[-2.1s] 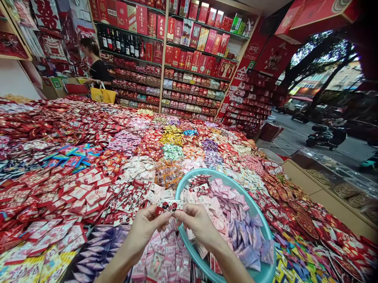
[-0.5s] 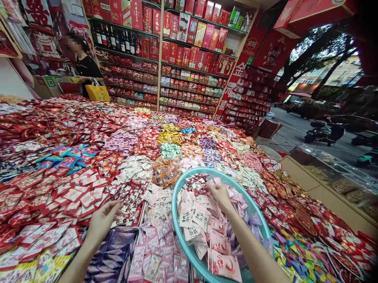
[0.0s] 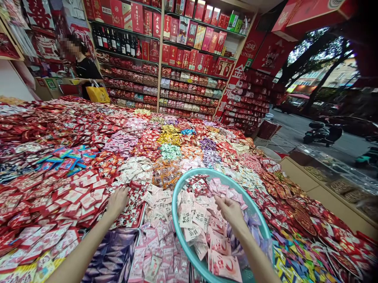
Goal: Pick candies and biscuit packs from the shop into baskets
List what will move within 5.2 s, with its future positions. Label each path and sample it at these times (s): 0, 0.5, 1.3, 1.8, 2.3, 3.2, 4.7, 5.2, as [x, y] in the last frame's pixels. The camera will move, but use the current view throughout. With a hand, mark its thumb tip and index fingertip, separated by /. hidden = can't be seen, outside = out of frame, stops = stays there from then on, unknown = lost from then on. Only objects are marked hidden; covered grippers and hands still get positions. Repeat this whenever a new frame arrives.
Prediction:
small red and white candy packet: hidden [136, 184] [181, 217] [191, 226] [208, 194] hidden hidden hidden
left hand: [127, 195]/[130, 190] [141, 189]/[137, 177] [177, 213]/[177, 218] [185, 222]/[180, 232] [178, 211]/[179, 209] [127, 221]/[130, 220] [127, 203]/[126, 199] [138, 197]/[136, 195]
right hand: [215, 196]/[219, 207] [208, 206]/[208, 218] [187, 213]/[185, 220] [197, 213]/[195, 219] [207, 193]/[206, 198] [202, 173]/[203, 176] [260, 225]/[265, 219] [233, 222]/[234, 216]

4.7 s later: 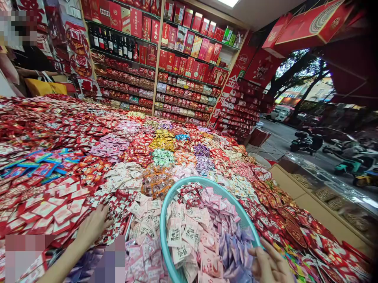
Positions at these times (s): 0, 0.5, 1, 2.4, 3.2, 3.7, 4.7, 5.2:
small red and white candy packet: hidden [120, 207] [170, 231] [167, 238] [172, 233] hidden hidden hidden
left hand: [111, 216]/[111, 211] [123, 210]/[121, 207] [166, 237]/[171, 216] [162, 234]/[162, 239] [166, 244]/[168, 243] [124, 239]/[127, 234] unknown
right hand: [255, 245]/[260, 236] [226, 243]/[228, 233] [178, 226]/[169, 227] [169, 238]/[164, 241] [175, 238]/[174, 245] unknown

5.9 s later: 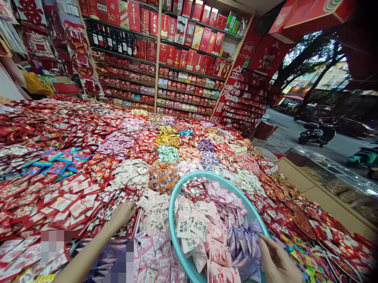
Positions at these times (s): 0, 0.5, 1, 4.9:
left hand: [135, 210]/[135, 209] [135, 211]/[133, 207] [135, 206]/[130, 202] unknown
right hand: [259, 241]/[258, 236] [253, 250]/[251, 243] [245, 249]/[244, 241] [194, 220]/[195, 220]

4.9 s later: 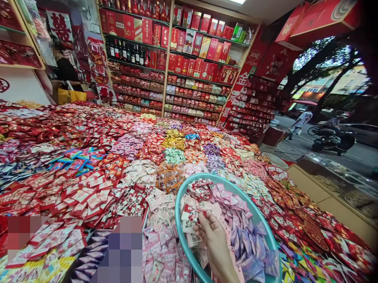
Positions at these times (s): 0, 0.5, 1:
small red and white candy packet: [196, 215] [199, 212] [205, 211]
right hand: [199, 214]/[200, 215] [203, 211]/[203, 212] [206, 208]/[204, 207]

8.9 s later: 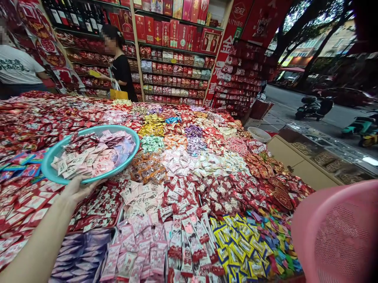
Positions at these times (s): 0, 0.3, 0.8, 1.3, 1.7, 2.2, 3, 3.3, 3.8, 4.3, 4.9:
pink plastic basket: hidden hidden hidden [250, 221] [252, 206] [299, 228] [366, 271] outside outside [364, 230] [340, 217]

